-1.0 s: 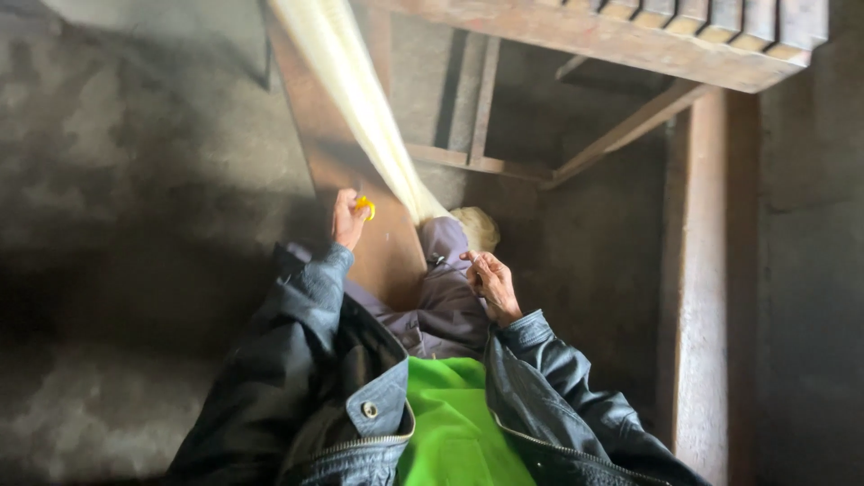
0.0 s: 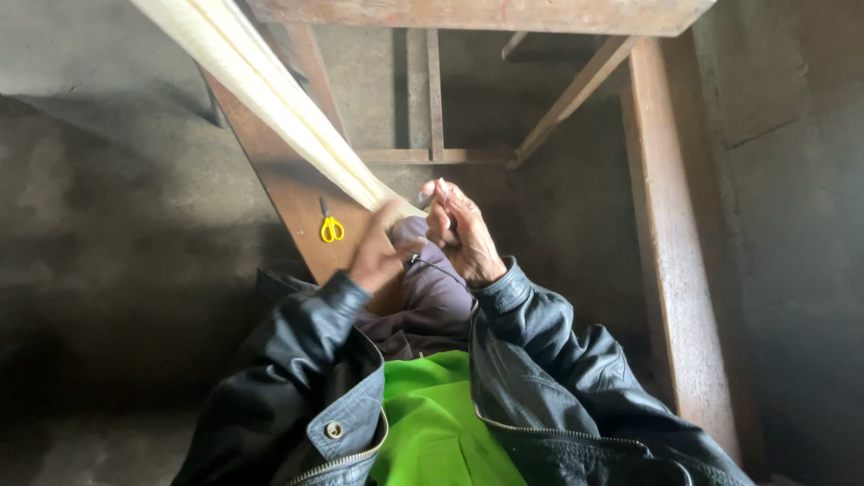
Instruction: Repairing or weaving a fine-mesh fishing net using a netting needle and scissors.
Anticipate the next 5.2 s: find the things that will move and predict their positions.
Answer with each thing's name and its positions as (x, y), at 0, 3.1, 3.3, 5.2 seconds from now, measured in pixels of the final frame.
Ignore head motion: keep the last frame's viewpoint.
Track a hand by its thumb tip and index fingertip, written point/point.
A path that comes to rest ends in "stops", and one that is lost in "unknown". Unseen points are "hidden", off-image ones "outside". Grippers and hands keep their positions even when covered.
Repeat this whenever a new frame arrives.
thin netting needle: (435, 192) (380, 276) (382, 272) (363, 275)
left hand: (398, 236)/(393, 224) (381, 275)/(372, 278) (382, 276)/(374, 279) (376, 271)/(364, 265)
right hand: (442, 185)/(424, 187) (660, 379)/(727, 366) (662, 373)/(728, 362) unknown

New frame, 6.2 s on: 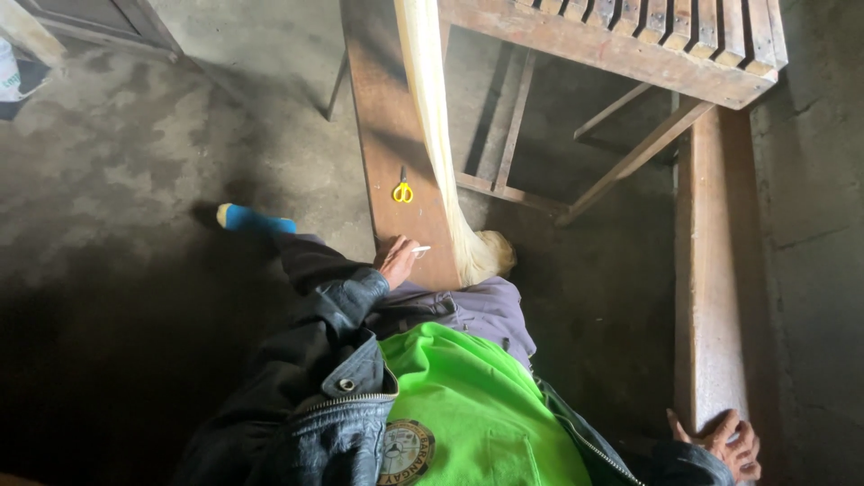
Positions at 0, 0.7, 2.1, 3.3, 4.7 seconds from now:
cream fine-mesh fishing net: (437, 142) (437, 142) (472, 125) (652, 215) (663, 249)
left hand: (415, 253)/(415, 253) (416, 254)/(416, 251) (520, 168)/(516, 188) (472, 289)/(465, 293) (462, 286)/(445, 293)
right hand: (668, 413)/(734, 412) (665, 412)/(730, 412) (637, 330)/(658, 324) (803, 291)/(771, 303) (838, 366)/(811, 368)

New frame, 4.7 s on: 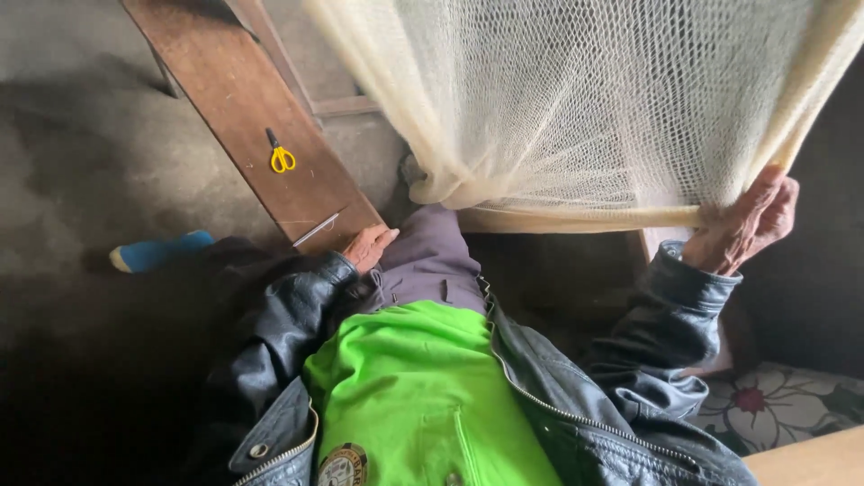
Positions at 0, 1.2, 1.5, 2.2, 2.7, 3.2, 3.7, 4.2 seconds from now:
cream fine-mesh fishing net: (574, 115) (360, 132) (359, 133) (339, 150) (332, 162) (327, 165) (324, 173) (330, 176)
left hand: (398, 229)/(385, 243) (397, 235)/(413, 223) (391, 235)/(406, 223) (369, 235)/(354, 213) (356, 228)/(363, 216) (338, 224)/(343, 205) (324, 227)/(322, 212) (316, 236)/(342, 216)
right hand: (771, 174)/(747, 182) (403, 201)/(385, 210) (444, 239)/(394, 201) (405, 240)/(402, 235) (388, 248)/(385, 247) (358, 191)/(361, 168) (384, 180)/(386, 182) (389, 214)/(388, 211)

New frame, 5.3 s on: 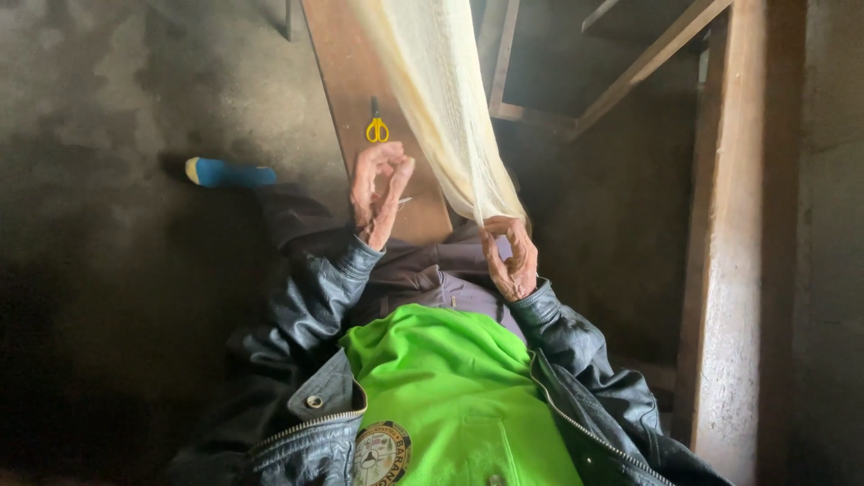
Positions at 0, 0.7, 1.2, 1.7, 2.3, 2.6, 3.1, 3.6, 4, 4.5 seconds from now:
cream fine-mesh fishing net: (445, 108) (445, 104) (430, 106) (427, 103) (489, 96) (528, 104) (527, 94) (475, 95) (489, 90) (461, 105)
left hand: (411, 163)/(396, 140) (407, 162)/(412, 158) (399, 190)/(402, 189) (408, 199)/(410, 197) (410, 196)/(407, 187) (436, 212)/(431, 199) (435, 190)/(436, 193) (431, 236)/(440, 222) (380, 181)/(385, 180) (305, 190)/(320, 164)
right hand: (482, 230)/(485, 228) (502, 226)/(503, 227) (474, 219)/(473, 211) (445, 180)/(441, 178) (602, 190)/(601, 192) (657, 203)/(661, 208) (634, 205)/(631, 202) (594, 210)/(590, 214) (623, 205)/(615, 211) (654, 196)/(642, 206)

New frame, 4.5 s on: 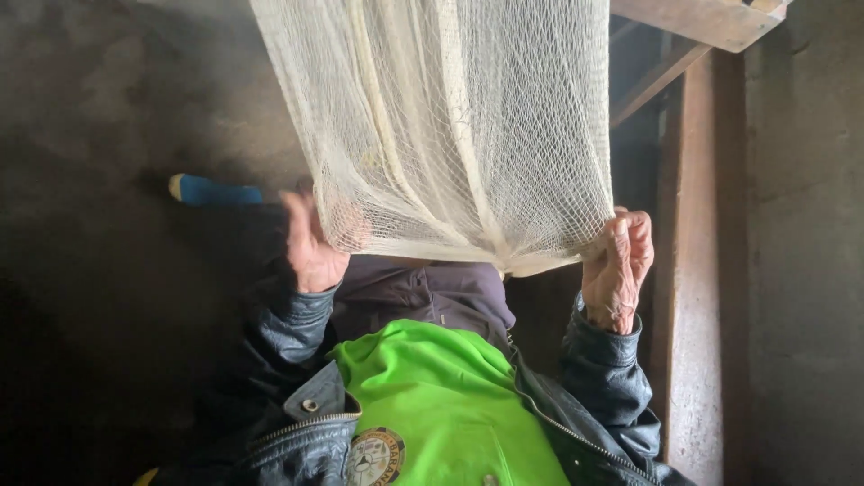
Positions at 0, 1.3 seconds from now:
left hand: (301, 204)/(317, 181) (299, 189)/(303, 197)
right hand: (621, 225)/(611, 235) (654, 188)/(643, 192)

